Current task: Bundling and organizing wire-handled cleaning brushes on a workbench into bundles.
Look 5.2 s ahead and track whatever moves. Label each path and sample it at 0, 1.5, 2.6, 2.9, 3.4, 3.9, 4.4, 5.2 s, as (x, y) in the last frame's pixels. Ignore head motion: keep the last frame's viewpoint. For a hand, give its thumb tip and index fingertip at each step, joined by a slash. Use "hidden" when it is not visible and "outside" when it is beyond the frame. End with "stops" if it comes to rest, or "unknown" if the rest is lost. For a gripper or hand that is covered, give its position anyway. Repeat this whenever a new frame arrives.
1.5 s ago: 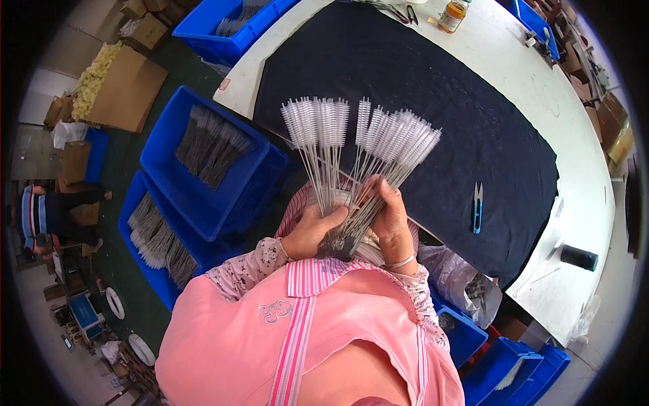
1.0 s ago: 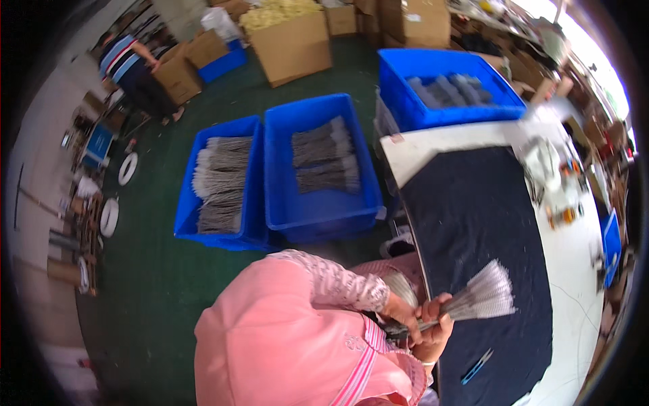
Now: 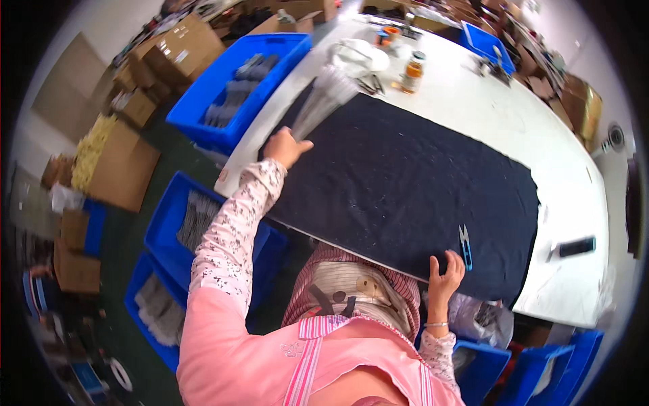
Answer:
small bundle of white wire brushes: (316, 108) (354, 71) hidden hidden hidden hidden hidden hidden
left hand: (310, 143)/(289, 133) (465, 134)/(458, 84) (469, 381)/(470, 387) (447, 392)/(448, 395) (448, 388)/(453, 386) (457, 387)/(462, 377) (457, 379)/(458, 383) (458, 379)/(454, 381)
right hand: (434, 259)/(448, 253) (465, 261)/(478, 262) (458, 398)/(461, 396) (445, 405)/(447, 403) (455, 398)/(460, 395) (451, 395)/(453, 396) outside (448, 398)/(445, 399)

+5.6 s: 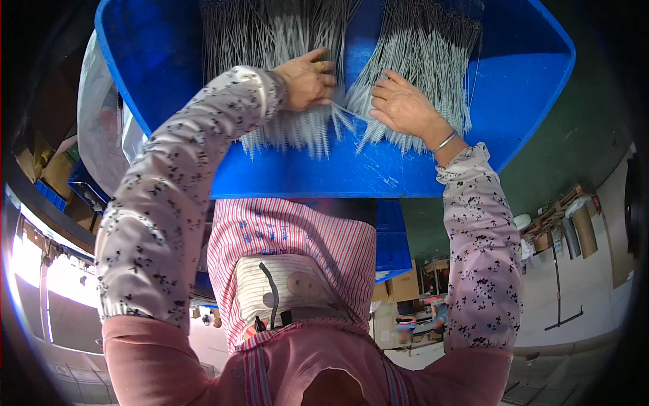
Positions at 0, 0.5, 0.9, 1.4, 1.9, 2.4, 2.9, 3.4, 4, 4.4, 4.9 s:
large bundle of white wire brushes: (276, 66) (284, 61) (298, 66) (297, 70) (297, 71) (299, 76) (314, 72) (352, 166) (320, 154) (196, 188) (173, 225)
pile of white wire brushes: (424, 76) (410, 52) stops
left hand: (327, 103)/(323, 92) (318, 112)/(344, 97) (243, 66)/(235, 42) (248, 31)/(226, 47) (275, 36)/(275, 45) (277, 40)/(289, 37) (300, 73)/(298, 33) (317, 238)/(288, 126) (312, 202)/(277, 153) (188, 235)/(188, 203) (175, 229)/(176, 214)
right hand: (376, 113)/(378, 102) (363, 39)/(367, 44) (360, 32)/(357, 44) (350, 37)/(349, 45) (309, 49)/(318, 37) (319, 46)/(330, 45) (352, 75)/(348, 49) (387, 182)/(396, 122) (350, 169)/(333, 94) (168, 219)/(163, 178) (176, 269)/(181, 249)

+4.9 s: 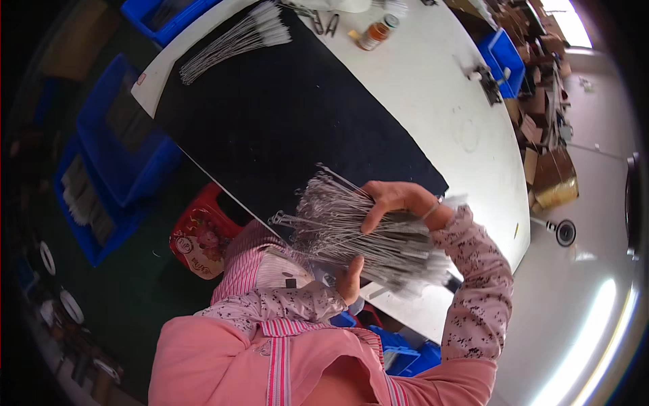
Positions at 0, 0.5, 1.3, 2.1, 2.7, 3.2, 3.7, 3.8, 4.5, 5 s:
large bundle of white wire brushes: (360, 228) (358, 139) (379, 136) stops
single white wire brush: hidden hidden hidden hidden hidden (303, 294) (314, 314) (321, 319) (289, 272) (283, 221)
left hand: (360, 258)/(355, 244) (367, 190)/(382, 190) (368, 247)/(364, 253) (307, 290)/(313, 285) (316, 295)/(318, 286) (314, 296)/(317, 287) (317, 299)/(318, 285) (318, 297)/(320, 283) (256, 280)/(255, 285) (245, 213)/(256, 215)
right hand: (368, 234)/(349, 218) (347, 168)/(333, 153) (403, 161)/(413, 147) (292, 340)/(290, 338) (308, 285)/(302, 284) (304, 291)/(300, 290) (308, 312)/(307, 312) (312, 317)/(311, 317) (278, 276)/(276, 272) (251, 202)/(270, 193)

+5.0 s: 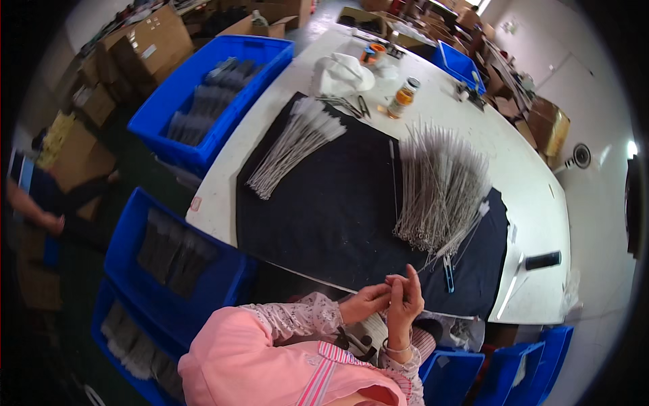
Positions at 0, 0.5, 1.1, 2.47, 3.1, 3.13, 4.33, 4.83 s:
single white wire brush: (417, 285) (392, 241) (405, 273) hidden hidden hidden hidden hidden
medium bundle of white wire brushes: hidden hidden hidden (404, 165) (403, 165) (405, 164) (394, 167) (355, 173)
left hand: (389, 296)/(397, 293) (371, 287)/(377, 287) (385, 309)/(389, 307) (406, 171)/(388, 171) (409, 177)/(403, 168) (409, 176)/(404, 167) (406, 169)/(401, 174) (353, 151)/(363, 135)
right hand: (398, 281)/(411, 264) (382, 274)/(377, 268) (394, 305)/(387, 301) (402, 193)/(421, 193) (408, 199)/(414, 191) (407, 199)/(415, 190) (436, 179)/(404, 177) (407, 193)/(396, 193)

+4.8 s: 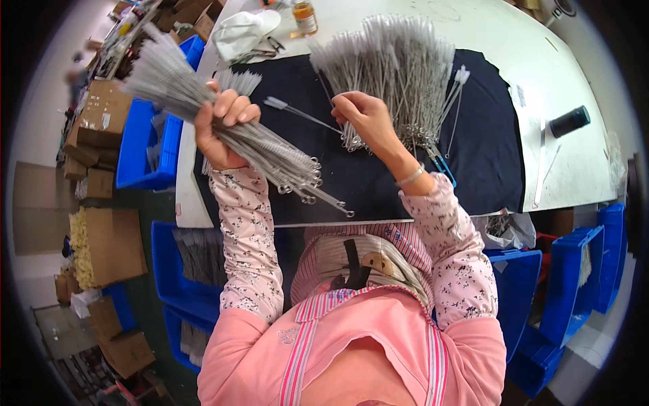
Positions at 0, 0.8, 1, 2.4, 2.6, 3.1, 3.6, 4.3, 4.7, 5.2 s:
medium bundle of white wire brushes: (223, 120) (289, 144) (299, 157) (297, 202) (297, 202) (305, 207) (330, 214) (322, 219) (270, 170) (302, 140)
single white wire brush: (302, 115) (375, 166) (410, 170) hidden hidden hidden hidden hidden hidden hidden
left hand: (204, 107)/(212, 86) (289, 131)/(296, 130) (295, 141)/(309, 144) (316, 216)/(317, 205) (315, 212)/(318, 203) (321, 212)/(326, 203) (350, 228)/(353, 206) (338, 224)/(342, 230) (255, 187)/(269, 179) (316, 177)/(300, 136)
right hand: (336, 100)/(332, 105) (452, 183)/(447, 177) (526, 163)/(520, 167) (312, 104)/(321, 91) (329, 103)/(333, 97) (366, 80)/(358, 73) (340, 174)/(349, 180) (325, 206)/(301, 194) (303, 196)/(293, 180) (294, 181)/(278, 158)

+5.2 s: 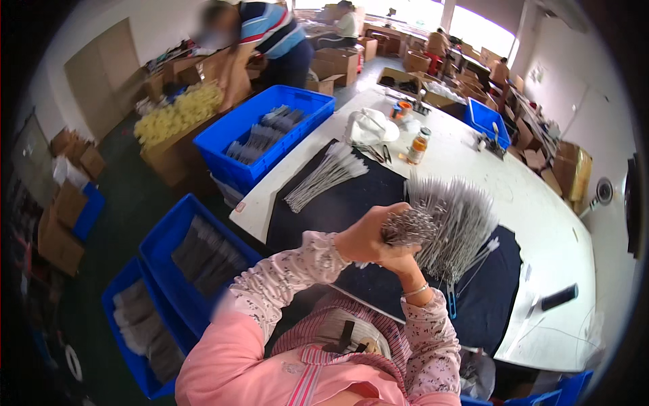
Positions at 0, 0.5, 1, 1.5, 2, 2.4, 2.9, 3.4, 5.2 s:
medium bundle of white wire brushes: (401, 231) (392, 226) (377, 217) (377, 215) (380, 215) (383, 223) (378, 214) (375, 233) (363, 296)
left hand: (413, 252)/(419, 227) (410, 232)/(408, 212) (399, 218)/(399, 190) (401, 216)/(396, 202) (398, 216)/(397, 193) (401, 214)/(400, 195) (389, 198)/(393, 187) (374, 212)/(382, 196) (364, 319)/(369, 309)
right hand: (364, 254)/(362, 233) (479, 265)/(467, 259) (447, 229)/(435, 219) (433, 184)/(421, 168) (479, 186)/(475, 161) (372, 176)/(377, 167) (369, 150)/(378, 163) (346, 179)/(358, 172) (389, 301)/(383, 297)

